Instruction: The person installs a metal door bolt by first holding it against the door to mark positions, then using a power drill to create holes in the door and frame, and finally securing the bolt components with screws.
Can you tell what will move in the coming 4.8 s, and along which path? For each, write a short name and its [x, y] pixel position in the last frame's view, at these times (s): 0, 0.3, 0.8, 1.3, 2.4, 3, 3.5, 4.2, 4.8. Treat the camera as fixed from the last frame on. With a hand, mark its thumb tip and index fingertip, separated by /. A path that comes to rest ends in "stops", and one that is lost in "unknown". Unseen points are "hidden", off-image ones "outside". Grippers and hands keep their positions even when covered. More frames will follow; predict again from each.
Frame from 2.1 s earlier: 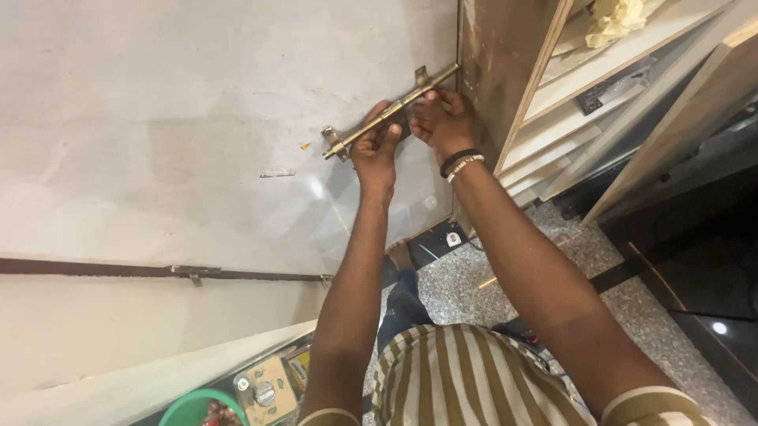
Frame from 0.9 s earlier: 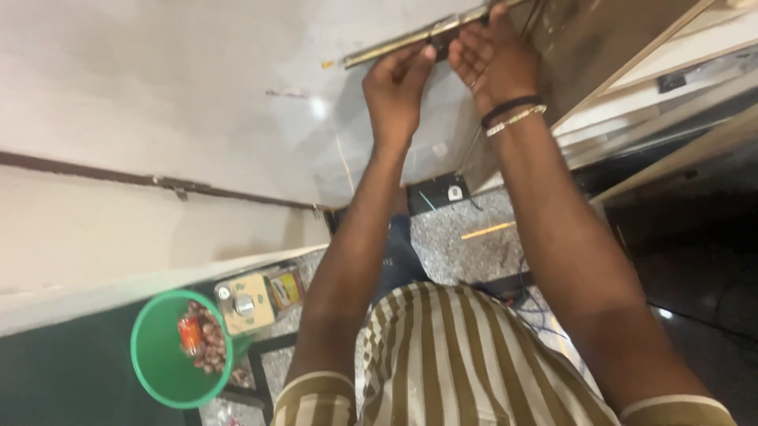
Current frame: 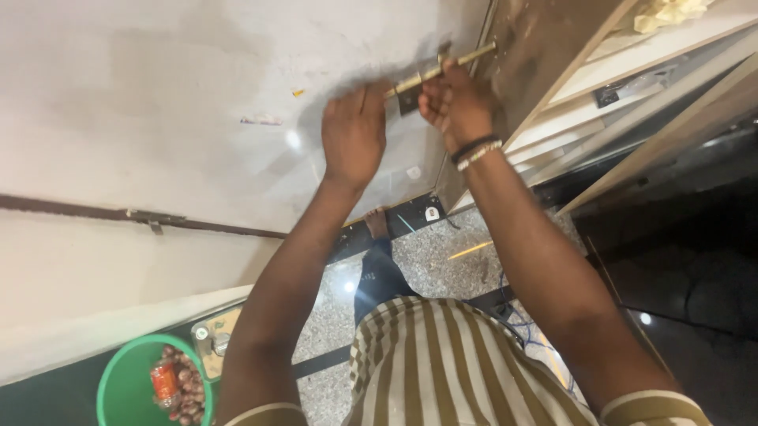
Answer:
brass door bolt rod with latch plate: [417, 80] [440, 255] [479, 360] [439, 330] [440, 322] [470, 328] [448, 293] [437, 273] [439, 271]
small brass bolt bracket: hidden hidden hidden hidden [400, 335] [441, 336] [434, 297] hidden hidden
small brass bolt bracket: [445, 57] hidden hidden hidden hidden hidden hidden hidden [466, 282]
left hand: [379, 105]/[385, 84] [433, 286]/[424, 272] [421, 395]/[424, 393] [369, 376]/[361, 382] [402, 342]/[393, 334] [439, 336]/[436, 329] [430, 301]/[431, 300] [436, 291]/[436, 279] [425, 270]/[423, 268]
right hand: [450, 62]/[438, 76] [451, 248]/[451, 261] [473, 347]/[476, 359] [434, 329]/[435, 330] [453, 315]/[445, 322] [475, 323]/[468, 329] [457, 290]/[449, 298] [455, 273]/[455, 282] [462, 280]/[465, 283]

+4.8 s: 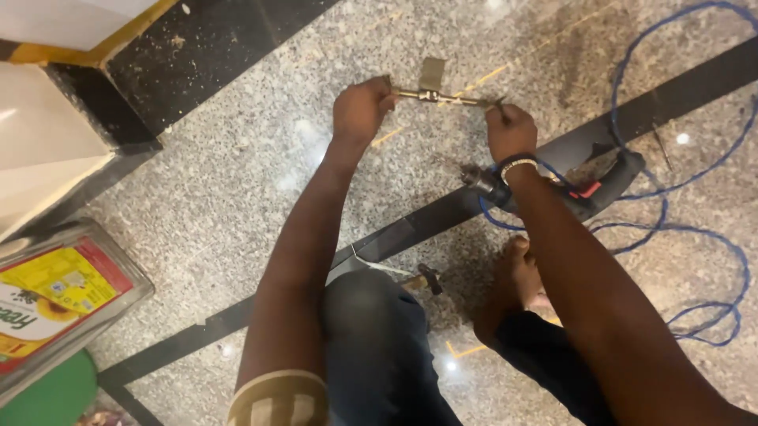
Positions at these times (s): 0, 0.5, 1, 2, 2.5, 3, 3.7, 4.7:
small brass bolt bracket: [500, 109] [477, 107] [466, 97] [479, 90] stops
corded power drill: [568, 195] [568, 195] [568, 195] [568, 195] [568, 195] [568, 195] [533, 213] [541, 234]
thin metal drill bit: [448, 164] [448, 164] [448, 164] [448, 164] [448, 164] [448, 159] [448, 151] [464, 128]
left hand: [394, 97]/[387, 93] [387, 99]/[391, 79] [386, 117]/[389, 98] [387, 132]/[370, 97] [392, 105]/[383, 80] [501, 190]/[497, 198] [427, 130]/[433, 129] [454, 107]/[472, 106]
right hand: [490, 105]/[494, 115] [485, 107]/[481, 130] [460, 113]/[471, 88] [559, 47]/[565, 35] [591, 60]/[598, 58] [516, 204]/[521, 188] [525, 247]/[547, 189] [557, 254]/[536, 219]

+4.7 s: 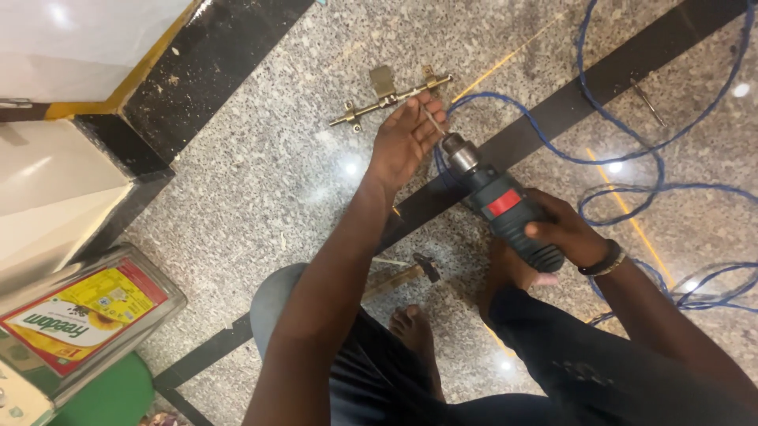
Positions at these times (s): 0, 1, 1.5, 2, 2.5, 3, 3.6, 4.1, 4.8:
corded power drill: [509, 213] [488, 187] [487, 188] [510, 179] [518, 180] [543, 219] [623, 256] [567, 221] [553, 225]
thin metal drill bit: [434, 121] [379, 129] [392, 114] hidden hidden hidden hidden [537, 120] [537, 120]
thicker metal drill bit: [648, 104] [648, 104] [648, 104] [648, 104] [648, 104] [648, 104] [576, 105] [511, 106] hidden
left hand: [412, 102]/[431, 99] [451, 139]/[460, 144] [455, 129]/[458, 129] [484, 102]/[494, 120] [465, 91]/[469, 108] [483, 98]/[478, 96] [596, 116]/[600, 110] [510, 113]/[514, 104] [474, 128]/[481, 128]
right hand: [528, 231]/[511, 199] [513, 215]/[496, 204] [494, 225]/[490, 219] [508, 179]/[505, 201] [521, 217]/[512, 235] [542, 253]/[531, 253] [608, 300]/[601, 292] [565, 262]/[556, 255] [546, 269]/[560, 246]

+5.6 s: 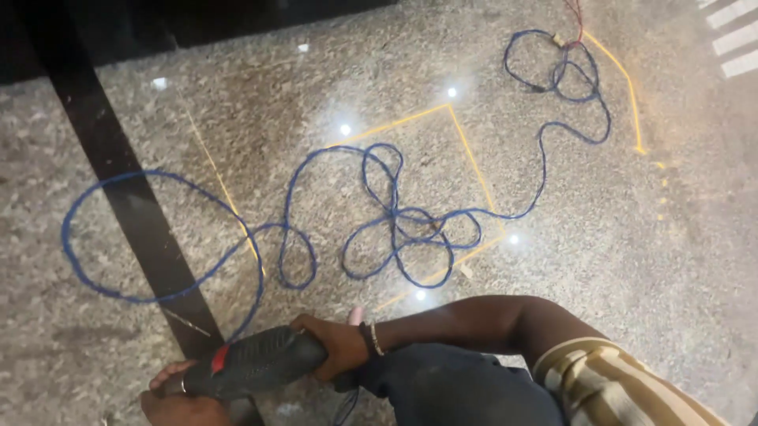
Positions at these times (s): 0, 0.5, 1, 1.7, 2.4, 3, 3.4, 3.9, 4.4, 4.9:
corded power drill: [261, 361] [260, 357] [268, 366] [293, 361] [289, 342] [287, 341] [277, 344] [260, 360] [259, 367] [253, 375]
thicker metal drill bit: hidden hidden hidden [171, 372] [170, 381] [170, 389] [167, 374] [153, 413] outside outside
left hand: [156, 376]/[168, 378] [154, 376]/[164, 373] [200, 347]/[194, 346] [194, 350]/[213, 348] [170, 384]/[169, 391] [154, 396]/[149, 393] [155, 384]/[152, 376] outside/[141, 416] outside outside
right hand: [317, 375]/[292, 332] [309, 384]/[282, 344] [318, 375]/[274, 334] [335, 349]/[290, 349] [343, 346]/[294, 318] [341, 349]/[291, 323] [332, 356]/[283, 328] [323, 367]/[282, 351] [324, 370]/[290, 363] [316, 374]/[280, 367]

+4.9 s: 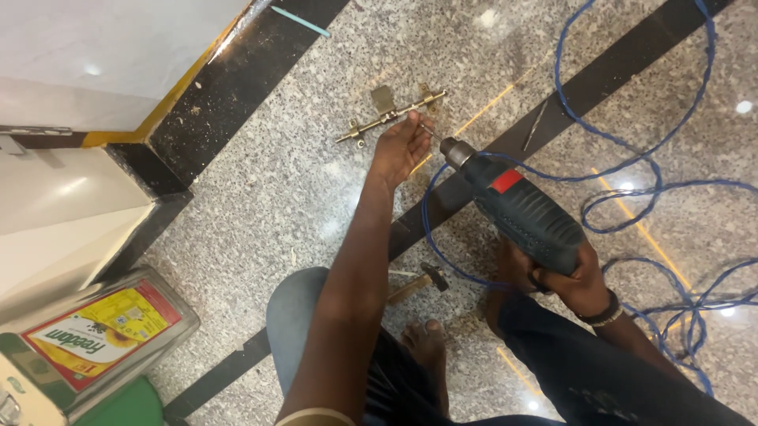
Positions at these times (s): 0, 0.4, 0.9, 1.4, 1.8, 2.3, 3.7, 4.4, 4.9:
brass door bolt rod with latch plate: [390, 115] [390, 115] [391, 117] [388, 116] [364, 97] outside hidden hidden hidden
small brass bolt bracket: [429, 98] [429, 98] [431, 99] [432, 97] [420, 81] outside hidden outside [336, 64]
corded power drill: [525, 213] [530, 205] [546, 202] [552, 187] [561, 174] outside hidden hidden hidden
thicker metal drill bit: [429, 130] [440, 115] [453, 111] [455, 96] [450, 77] outside hidden hidden hidden
left hand: [412, 113]/[424, 121] [386, 122]/[385, 120] [382, 129]/[379, 121] [380, 128]/[376, 121] [356, 110]/[349, 104] outside unknown
right hand: [537, 274]/[539, 239] [539, 266]/[546, 225] [554, 266]/[556, 235] [556, 255]/[554, 226] [566, 246]/[563, 211] outside unknown

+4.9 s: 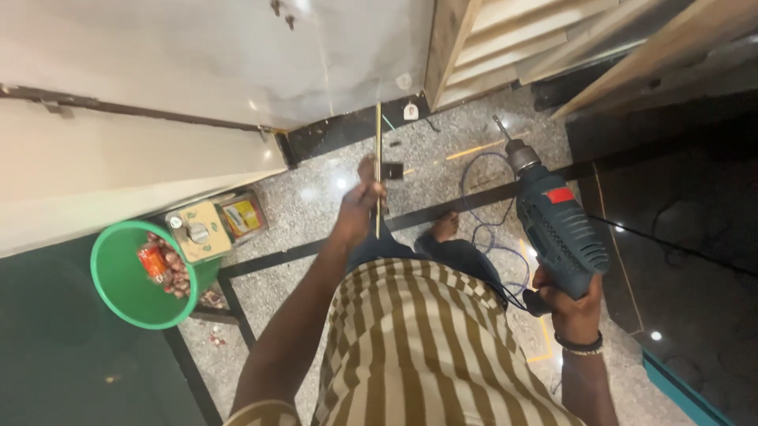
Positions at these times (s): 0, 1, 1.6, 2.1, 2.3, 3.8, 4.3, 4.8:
brass door bolt rod with latch plate: [379, 170] [380, 191] [394, 178] [395, 179] [395, 179] [363, 185] [456, 194] [460, 228]
corded power drill: [561, 231] [488, 218] [450, 221] [453, 218] [453, 218] [459, 236] [461, 257] [408, 310]
thicker metal drill bit: [502, 128] hidden [438, 174] [438, 176] [437, 175] [433, 152] [370, 200] [260, 284]
left hand: [378, 187]/[383, 191] [382, 190]/[381, 182] [386, 180]/[388, 174] [376, 164]/[379, 156] [381, 157]/[383, 154] [367, 181]/[370, 185] [443, 207]/[456, 187] [474, 219]/[479, 226]
right hand: [545, 293]/[562, 253] [475, 244]/[488, 225] [438, 239]/[439, 232] [441, 236]/[442, 230] [441, 237]/[442, 231] [444, 272]/[447, 253] [449, 322]/[439, 286] [455, 341]/[434, 272]

